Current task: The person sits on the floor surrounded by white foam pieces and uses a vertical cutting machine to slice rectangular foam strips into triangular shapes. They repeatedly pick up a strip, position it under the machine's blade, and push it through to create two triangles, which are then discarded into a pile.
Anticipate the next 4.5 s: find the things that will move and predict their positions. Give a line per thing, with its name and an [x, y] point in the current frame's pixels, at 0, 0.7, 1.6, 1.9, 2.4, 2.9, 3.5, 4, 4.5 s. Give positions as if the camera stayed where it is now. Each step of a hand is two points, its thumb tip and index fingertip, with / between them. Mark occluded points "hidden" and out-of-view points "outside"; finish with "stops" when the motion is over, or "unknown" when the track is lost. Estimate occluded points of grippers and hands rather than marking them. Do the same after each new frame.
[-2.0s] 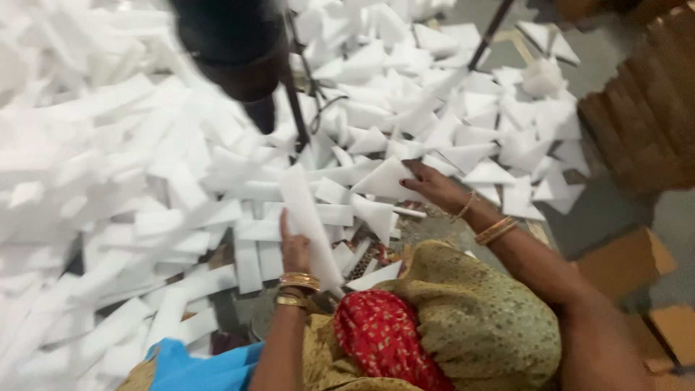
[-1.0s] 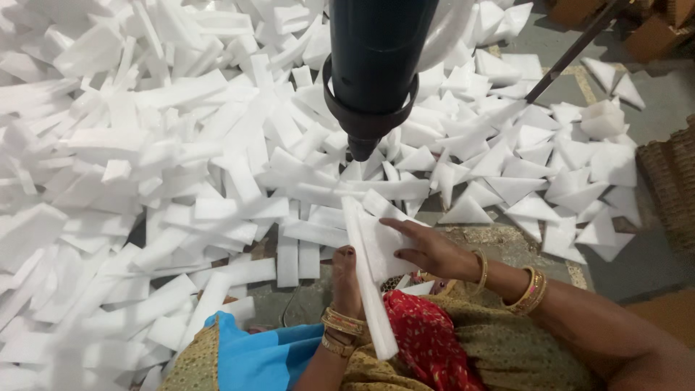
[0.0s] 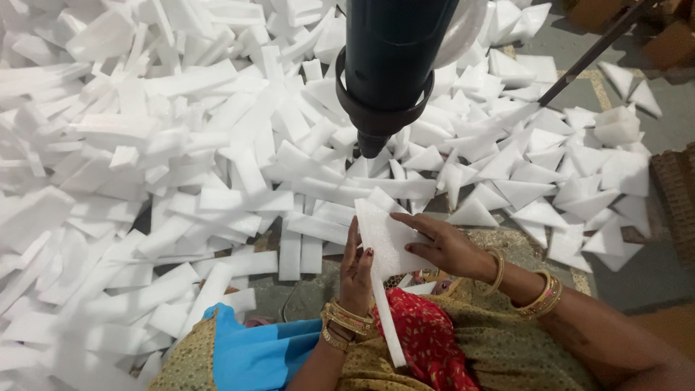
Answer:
white foam strip: [378, 282] [381, 217] [382, 277] [365, 264] [335, 258] [337, 267] [345, 264] [366, 276] [371, 279]
white foam triangle: [395, 241] [406, 174] [403, 231] [385, 234] [370, 258] [373, 281] [377, 280] [398, 289] [401, 292]
white foam triangle: [430, 237] [430, 237] [430, 237] [430, 237] [430, 237] [430, 237] [439, 190] [379, 239] [384, 243]
left hand: [370, 252]/[355, 219] [351, 161]/[359, 137] [363, 238]/[357, 205] [347, 239]/[340, 205] [317, 227]/[312, 207] [329, 233]/[320, 213] [335, 229]/[327, 210] [359, 238]/[340, 205] [368, 237]/[348, 206]
right hand: [408, 250]/[392, 213] [412, 167]/[398, 141] [418, 243]/[397, 200] [401, 245]/[385, 204] [409, 218]/[401, 205] [426, 259]/[418, 246] [454, 204]/[450, 179] [415, 246]/[392, 208] [409, 243]/[390, 209]

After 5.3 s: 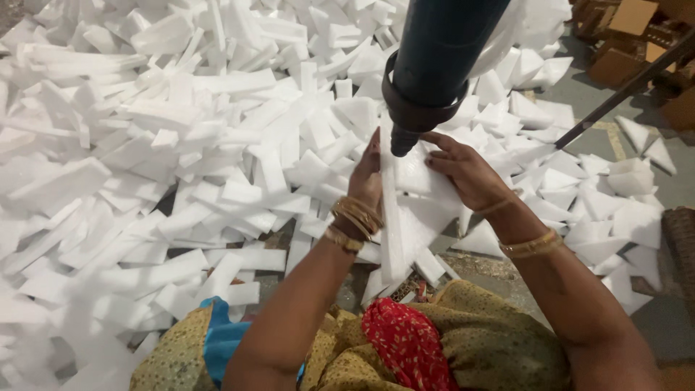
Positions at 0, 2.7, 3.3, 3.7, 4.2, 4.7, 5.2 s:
white foam strip: [417, 236] [417, 236] [417, 236] [407, 240] [413, 242] [408, 245] [384, 228]
white foam triangle: [481, 234] [481, 234] [481, 234] [461, 236] [429, 253] [424, 256] [435, 265]
white foam triangle: hidden hidden [555, 292] [555, 292] [555, 292] [555, 292] [543, 309]
left hand: [377, 144]/[385, 124] [283, 238]/[292, 232] [387, 230]/[368, 224] [393, 240]/[372, 239] [406, 258]/[392, 253] [389, 258]/[382, 250] [364, 245]/[360, 222]
right hand: [429, 159]/[419, 139] [458, 236]/[459, 227] [486, 255]/[492, 246] [468, 256]/[479, 247] [420, 276]/[424, 271] [421, 275]/[428, 266] [507, 336]/[543, 333]

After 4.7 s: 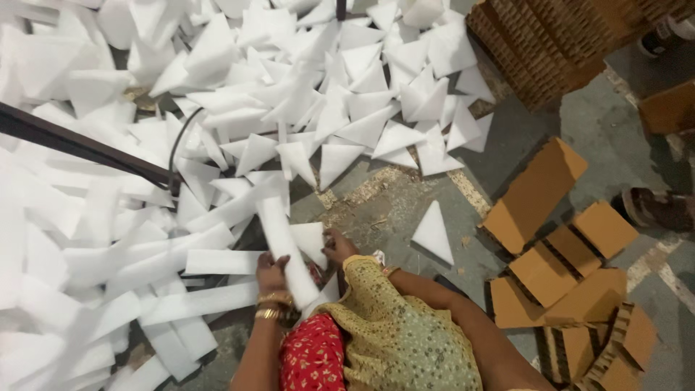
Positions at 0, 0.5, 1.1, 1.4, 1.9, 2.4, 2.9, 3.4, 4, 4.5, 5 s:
white foam strip: [286, 248] [217, 306] [227, 356] outside outside outside outside outside outside outside outside
white foam triangle: [433, 232] [429, 240] [290, 288] outside outside outside outside outside hidden hidden outside
left hand: [286, 255]/[275, 251] [235, 296]/[217, 268] [257, 293]/[230, 254] [241, 300]/[215, 266] [235, 329]/[199, 299] [242, 326]/[190, 292] [171, 326]/[157, 275] [100, 259]/[90, 211] [167, 385]/[140, 332] outside/[128, 348] [133, 347]/[165, 302]
right hand: [325, 246]/[327, 231] [424, 244]/[448, 219] [365, 201]/[356, 166] [288, 292]/[260, 241] [272, 298]/[231, 259] [274, 297]/[236, 263] [241, 271]/[211, 239] [185, 212]/[160, 182] [238, 320]/[196, 282] [228, 340]/[180, 303] [228, 341]/[205, 366]

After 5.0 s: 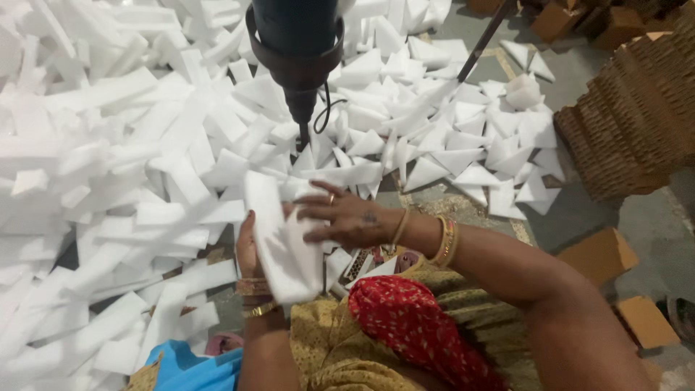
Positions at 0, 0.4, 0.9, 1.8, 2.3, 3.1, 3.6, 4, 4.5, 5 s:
white foam strip: [271, 239] [271, 242] [278, 247] [271, 233] [291, 249] [292, 248] [292, 252] [295, 243] [302, 234] [301, 177]
white foam triangle: [376, 231] [376, 231] [373, 210] [288, 209] [240, 250] [248, 260] [245, 265] [252, 254] [263, 236] [273, 168]
white foam triangle: [305, 248] [304, 241] [309, 252] [298, 242] [308, 254] [322, 257] [322, 259] [325, 253] [332, 245] [336, 191]
left hand: [250, 214]/[274, 199] [254, 220]/[245, 203] [271, 224]/[260, 209] [270, 216]/[243, 201] [278, 223]/[252, 201] [275, 216]/[264, 193] [278, 219]/[262, 196] [275, 212]/[267, 188] [283, 203]/[275, 181] [274, 137]/[276, 113]
right hand: [321, 230]/[303, 237] [374, 201]/[382, 190] [375, 223]/[381, 234] [347, 182]/[343, 159] [293, 202]/[300, 176] [313, 208]/[301, 180] [313, 209]/[299, 178] [318, 202]/[303, 172] [325, 197]/[314, 170] [326, 137]/[316, 111]

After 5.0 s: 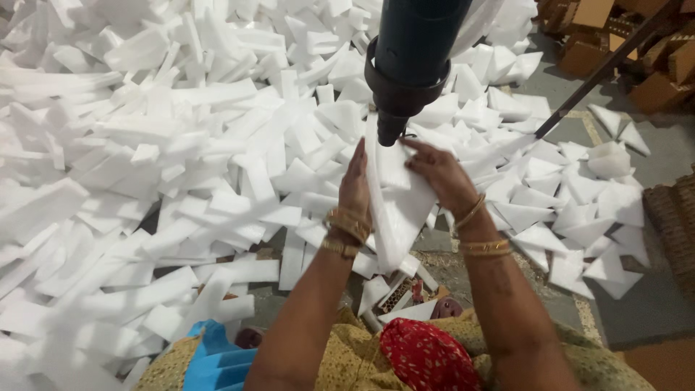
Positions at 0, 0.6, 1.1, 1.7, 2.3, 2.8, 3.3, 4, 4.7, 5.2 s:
white foam strip: [376, 195] [379, 235] [365, 265] [354, 262] [270, 215] hidden hidden hidden hidden hidden
white foam triangle: [396, 167] [402, 192] [385, 224] [376, 230] [282, 174] hidden hidden hidden hidden hidden
white foam triangle: [405, 215] [412, 258] [394, 279] [379, 279] [304, 219] hidden hidden hidden hidden hidden
left hand: [362, 156]/[367, 137] [363, 193]/[367, 167] [351, 230]/[349, 201] [352, 238]/[344, 207] [276, 228]/[272, 207] [28, 216]/[0, 223] [270, 236]/[269, 234] [315, 268]/[308, 266] [327, 254]/[325, 265] [326, 260]/[324, 263]
right hand: [407, 164]/[401, 141] [418, 195]/[411, 164] [397, 226]/[385, 194] [373, 226]/[364, 190] [379, 191]/[373, 181] [386, 198]/[379, 194] [409, 225]/[407, 221] [412, 249]/[415, 245] [418, 219]/[418, 214] [430, 228]/[438, 223]

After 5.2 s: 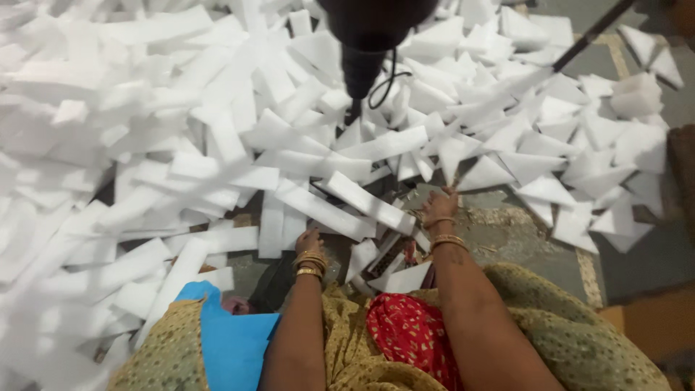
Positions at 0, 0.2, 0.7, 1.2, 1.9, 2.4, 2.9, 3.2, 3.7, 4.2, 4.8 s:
white foam strip: [324, 211] [324, 211] [327, 218] [338, 214] [333, 285] [310, 283] [319, 306] [324, 297] [326, 290] [349, 209] [333, 287]
white foam triangle: [454, 154] [454, 154] [454, 154] [418, 151] [376, 188] [366, 202] [368, 210] [369, 212] [370, 204] [381, 146] [376, 194]
left hand: [317, 227]/[316, 229] [316, 223]/[313, 226] [330, 220]/[322, 219] [347, 206]/[333, 176] [339, 209]/[329, 168] [318, 199]/[311, 162] [343, 208]/[326, 163] [347, 210]/[327, 163] [338, 199]/[330, 163] [332, 114]/[364, 100] [328, 179]/[332, 145]
right hand: [433, 192]/[443, 186] [427, 194]/[441, 179] [427, 185]/[431, 176] [443, 167]/[454, 156] [388, 183]/[393, 160] [376, 202]/[377, 159] [378, 212]/[371, 171] [378, 213]/[368, 171] [379, 204]/[372, 167] [390, 134]/[383, 104] [383, 187]/[377, 151]

